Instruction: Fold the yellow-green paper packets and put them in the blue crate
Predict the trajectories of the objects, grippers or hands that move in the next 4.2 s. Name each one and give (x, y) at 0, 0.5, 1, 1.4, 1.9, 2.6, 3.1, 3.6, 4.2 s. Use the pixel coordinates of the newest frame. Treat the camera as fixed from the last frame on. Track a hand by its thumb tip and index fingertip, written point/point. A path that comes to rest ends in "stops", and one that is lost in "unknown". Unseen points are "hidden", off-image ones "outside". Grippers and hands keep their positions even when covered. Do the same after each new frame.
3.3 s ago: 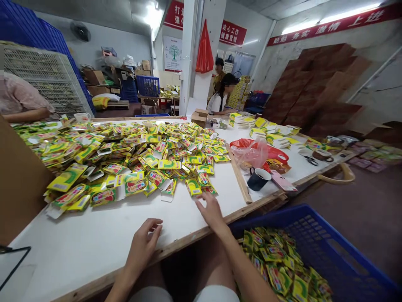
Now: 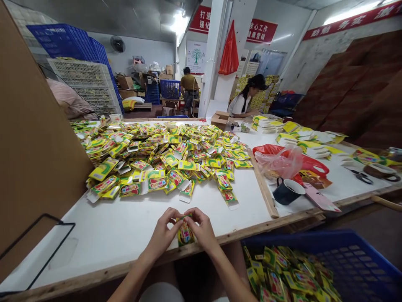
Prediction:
yellow-green paper packet: (185, 232) (254, 244) hidden hidden hidden hidden hidden hidden hidden
yellow-green paper packet: (187, 190) (187, 190) (190, 184) (198, 227) (186, 225) (186, 230) (187, 231) (261, 256) hidden
yellow-green paper packet: (158, 183) (158, 183) (158, 183) (158, 183) (158, 183) (158, 183) (158, 183) (158, 183) (184, 219)
left hand: (183, 218)/(183, 219) (180, 203)/(185, 195) (189, 194)/(189, 195) (184, 203)/(189, 203) (183, 216)/(182, 210) (183, 218)/(183, 213) (185, 217)/(182, 214) (173, 202)/(173, 194) (174, 226)/(191, 215)
right hand: (186, 218)/(185, 216) (249, 231)/(247, 226) (213, 231)/(210, 232) (202, 213)/(202, 205) (192, 216)/(193, 209) (191, 214)/(189, 210) (189, 214)/(188, 214) (254, 233)/(251, 231) (196, 218)/(193, 211)

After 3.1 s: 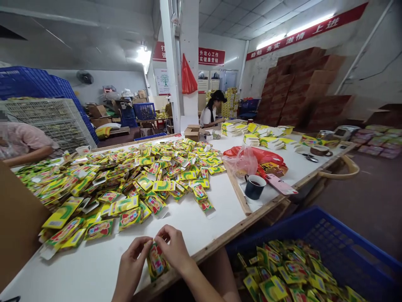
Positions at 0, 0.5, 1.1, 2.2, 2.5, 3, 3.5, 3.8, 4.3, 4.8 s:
yellow-green paper packet: (157, 260) (224, 263) hidden hidden hidden hidden hidden hidden hidden hidden
yellow-green paper packet: (130, 218) (130, 218) (158, 247) (153, 263) (152, 263) (153, 264) (153, 266) (176, 252) hidden hidden
yellow-green paper packet: (124, 205) (124, 205) (124, 205) (124, 205) (124, 205) (124, 205) (124, 205) (124, 205) (122, 207) (147, 261)
left hand: (152, 244)/(152, 242) (141, 231)/(142, 221) (140, 259)/(156, 240) (139, 253)/(142, 250) (140, 248)/(142, 248) (140, 250)/(142, 248) (140, 253)/(143, 251) (131, 245)/(134, 233) (123, 215)/(127, 209) (138, 257)/(133, 246)
right hand: (158, 239)/(157, 240) (216, 240)/(217, 239) (161, 243)/(162, 235) (146, 248)/(146, 248) (145, 244)/(147, 244) (146, 243)/(148, 245) (147, 248)/(147, 249) (173, 241)/(172, 241) (194, 250)/(191, 246) (152, 254)/(155, 241)

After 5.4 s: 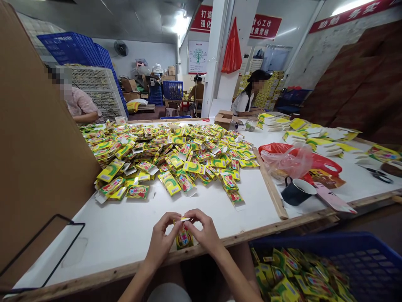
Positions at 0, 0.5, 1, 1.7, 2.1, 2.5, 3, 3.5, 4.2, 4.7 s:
yellow-green paper packet: (184, 233) (184, 233) (266, 269) hidden hidden hidden hidden hidden hidden hidden
yellow-green paper packet: (170, 183) (170, 183) (168, 182) (171, 204) (175, 214) (180, 232) (182, 234) (182, 235) hidden hidden
yellow-green paper packet: (186, 182) (186, 182) (186, 182) (186, 182) (186, 182) (186, 182) (186, 182) (186, 182) (187, 185) (185, 231)
left hand: (181, 223)/(181, 222) (180, 222)/(181, 222) (171, 197)/(174, 186) (163, 210)/(155, 208) (175, 215)/(169, 203) (177, 228)/(178, 220) (180, 222)/(181, 220) (179, 224)/(182, 222) (188, 192)/(192, 189) (181, 223)/(181, 217)
right hand: (188, 220)/(186, 219) (187, 218)/(186, 220) (263, 248)/(260, 240) (183, 220)/(182, 215) (182, 216)/(182, 207) (186, 225)/(184, 216) (185, 220)/(183, 220) (185, 223)/(183, 222) (231, 235)/(227, 233) (193, 224)/(191, 216)

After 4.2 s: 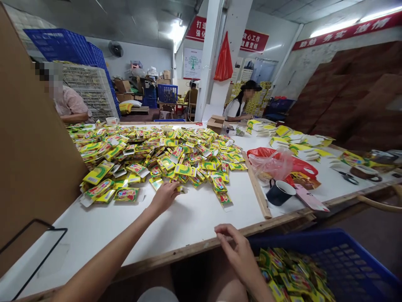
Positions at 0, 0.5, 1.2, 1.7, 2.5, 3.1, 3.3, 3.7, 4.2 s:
yellow-green paper packet: (178, 186) (173, 231) (170, 234) (174, 234) hidden hidden hidden hidden hidden
yellow-green paper packet: (127, 195) (127, 195) (127, 195) (127, 195) (173, 231) (176, 236) (176, 236) (177, 235) hidden
left hand: (179, 194)/(182, 190) (171, 224)/(170, 218) (169, 220)/(170, 219) (162, 221)/(166, 214) (169, 226)/(167, 218) (173, 224)/(175, 223) (174, 222)/(176, 220) (171, 225)/(176, 221) (160, 189)/(163, 186)
right hand: (217, 233)/(214, 232) (182, 224)/(180, 216) (174, 218)/(172, 219) (182, 221)/(180, 222) (180, 224)/(181, 217) (179, 222)/(177, 220) (178, 220)/(177, 220) (180, 221)/(178, 222) (247, 241)/(245, 237)

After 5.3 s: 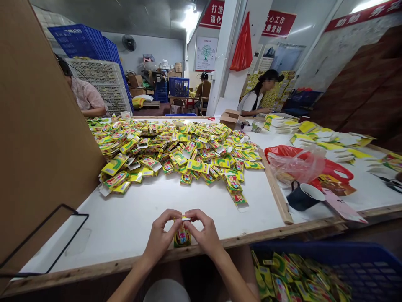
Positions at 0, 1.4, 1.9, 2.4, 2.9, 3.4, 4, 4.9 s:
heap of yellow-green paper packets: (171, 151) (153, 146) (152, 153) (161, 162) (163, 167) (173, 173) (177, 177) (180, 175)
left hand: (180, 221)/(182, 220) (125, 130)/(120, 130) unknown
right hand: (188, 222)/(185, 219) (150, 148)/(153, 144) (143, 146)/(147, 138) (175, 157)/(172, 149) (194, 169)/(188, 163) (211, 195)/(208, 186) (183, 243)/(189, 225) (221, 236)/(222, 224)

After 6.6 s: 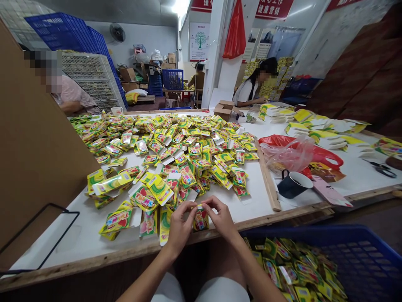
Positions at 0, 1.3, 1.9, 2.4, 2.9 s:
yellow-green paper packet: (200, 217) (278, 250) hidden hidden hidden
yellow-green paper packet: (158, 188) (156, 186) (209, 213) stops
left hand: (197, 210)/(198, 207) (155, 200)/(158, 190) (204, 211)/(199, 203) (205, 212)/(206, 206) (208, 211)/(207, 210)
right hand: (204, 204)/(203, 206) (283, 233)/(283, 227) (216, 209)/(218, 203) (218, 203)/(213, 204) (214, 207)/(211, 205)

